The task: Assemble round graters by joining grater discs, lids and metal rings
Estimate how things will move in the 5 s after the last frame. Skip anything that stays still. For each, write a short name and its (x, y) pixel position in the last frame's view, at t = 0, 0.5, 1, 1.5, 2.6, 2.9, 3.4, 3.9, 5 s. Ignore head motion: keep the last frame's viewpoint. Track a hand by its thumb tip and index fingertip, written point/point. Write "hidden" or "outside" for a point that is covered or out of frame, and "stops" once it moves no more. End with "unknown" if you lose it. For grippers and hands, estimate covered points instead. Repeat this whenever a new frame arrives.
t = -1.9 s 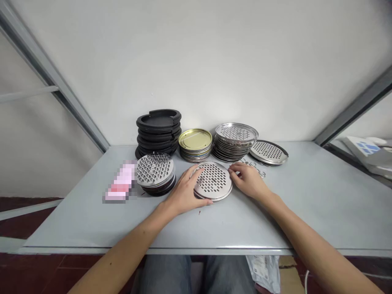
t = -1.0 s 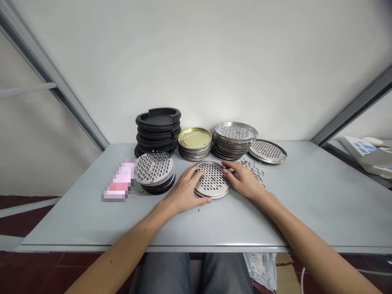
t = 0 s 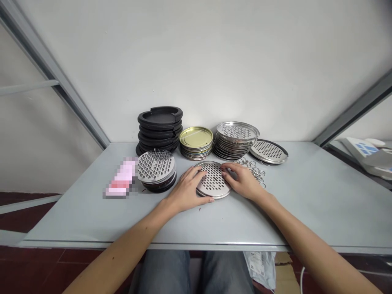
round perforated steel grater disc with lid: (213, 180) (212, 180) (212, 180) (212, 180) (219, 167) (218, 169) (220, 163) (216, 168) (211, 167)
left hand: (212, 202)/(210, 173) (213, 201)/(209, 175) (208, 190)/(209, 176) (210, 203)/(209, 176) (201, 175)/(204, 166) (202, 178)/(206, 171) (201, 174)/(202, 165) (201, 177)/(206, 167) (199, 175)/(202, 167)
right hand: (223, 172)/(219, 168) (222, 173)/(217, 167) (222, 174)/(215, 167) (222, 174)/(216, 166) (230, 172)/(230, 159) (226, 174)/(231, 157) (235, 163)/(238, 153) (225, 175)/(228, 158) (227, 172)/(227, 159)

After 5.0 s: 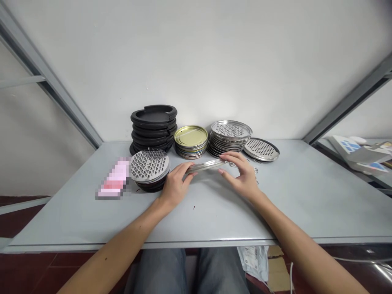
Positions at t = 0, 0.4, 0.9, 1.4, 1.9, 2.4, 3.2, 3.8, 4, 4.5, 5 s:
round perforated steel grater disc with lid: (205, 166) (205, 166) (207, 161) (208, 167) (206, 168) (208, 162) (207, 168) (206, 173) (205, 175) (206, 179) (205, 180)
left hand: (193, 173)/(196, 165) (194, 172)/(194, 160) (192, 170)/(190, 158) (192, 175)/(198, 166) (196, 174)/(192, 157) (192, 170)/(193, 159) (194, 174)/(199, 162) (198, 176)/(199, 163) (205, 187)/(200, 166) (205, 189)/(201, 167) (205, 195)/(199, 165)
right hand: (221, 170)/(220, 157) (221, 169)/(218, 160) (227, 164)/(225, 155) (221, 172)/(219, 157) (223, 170)/(220, 162) (223, 167)/(223, 157) (222, 172)/(218, 164) (218, 179)/(211, 174) (219, 182)/(210, 177) (215, 202)/(207, 177) (211, 186)/(208, 163)

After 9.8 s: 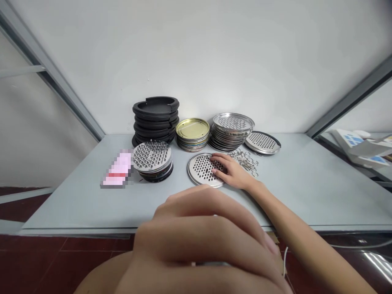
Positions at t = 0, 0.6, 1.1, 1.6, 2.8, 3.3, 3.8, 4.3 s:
round perforated steel grater disc with lid: (206, 171) (206, 171) (206, 171) (206, 171) (206, 171) (206, 171) (206, 171) (209, 163)
right hand: (214, 170)/(210, 159) (213, 171)/(210, 160) (214, 171)/(209, 159) (214, 171)/(210, 159) (216, 170)/(212, 157) (215, 171)/(211, 158) (215, 172)/(212, 157) (219, 181)/(211, 161)

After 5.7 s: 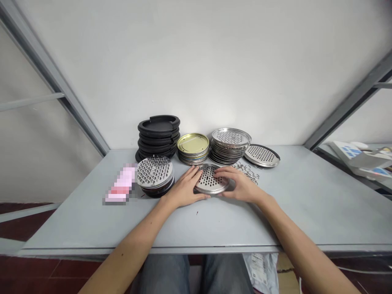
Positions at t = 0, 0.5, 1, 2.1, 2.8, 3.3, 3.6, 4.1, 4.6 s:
round perforated steel grater disc with lid: (211, 179) (211, 183) (212, 183) (216, 185) stops
black round plastic lid with notched rim: (159, 125) (159, 125) (159, 125) (159, 125) (159, 123) (161, 124) (165, 124) (175, 124) (194, 126)
right hand: (221, 193)/(213, 177) (218, 185)/(213, 176) (219, 182)/(214, 174) stops

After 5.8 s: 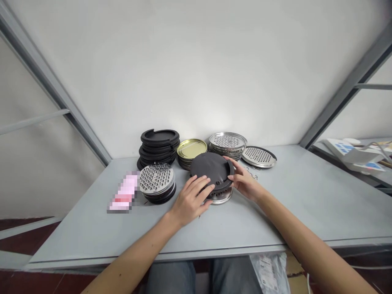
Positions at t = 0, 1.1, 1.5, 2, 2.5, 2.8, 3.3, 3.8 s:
round perforated steel grater disc with lid: (216, 191) (215, 185) (224, 175) (232, 168) (247, 160) (242, 163) (225, 172) (216, 173)
black round plastic lid with notched rim: (212, 172) (204, 171) (202, 171) (203, 172) (211, 185) (210, 193) stops
left hand: (210, 200)/(215, 187) (195, 187)/(199, 175) (195, 188)/(198, 176) (194, 189)/(197, 177) (202, 201)/(208, 193) (200, 208)/(206, 203) (207, 199)/(205, 184) (199, 189)/(200, 180)
right hand: (228, 176)/(225, 158) (217, 201)/(210, 189) (230, 179)/(223, 173) (254, 157)/(246, 160) (276, 154)/(264, 162) (267, 153)/(257, 161) (242, 158)/(234, 160) (240, 161)/(227, 163)

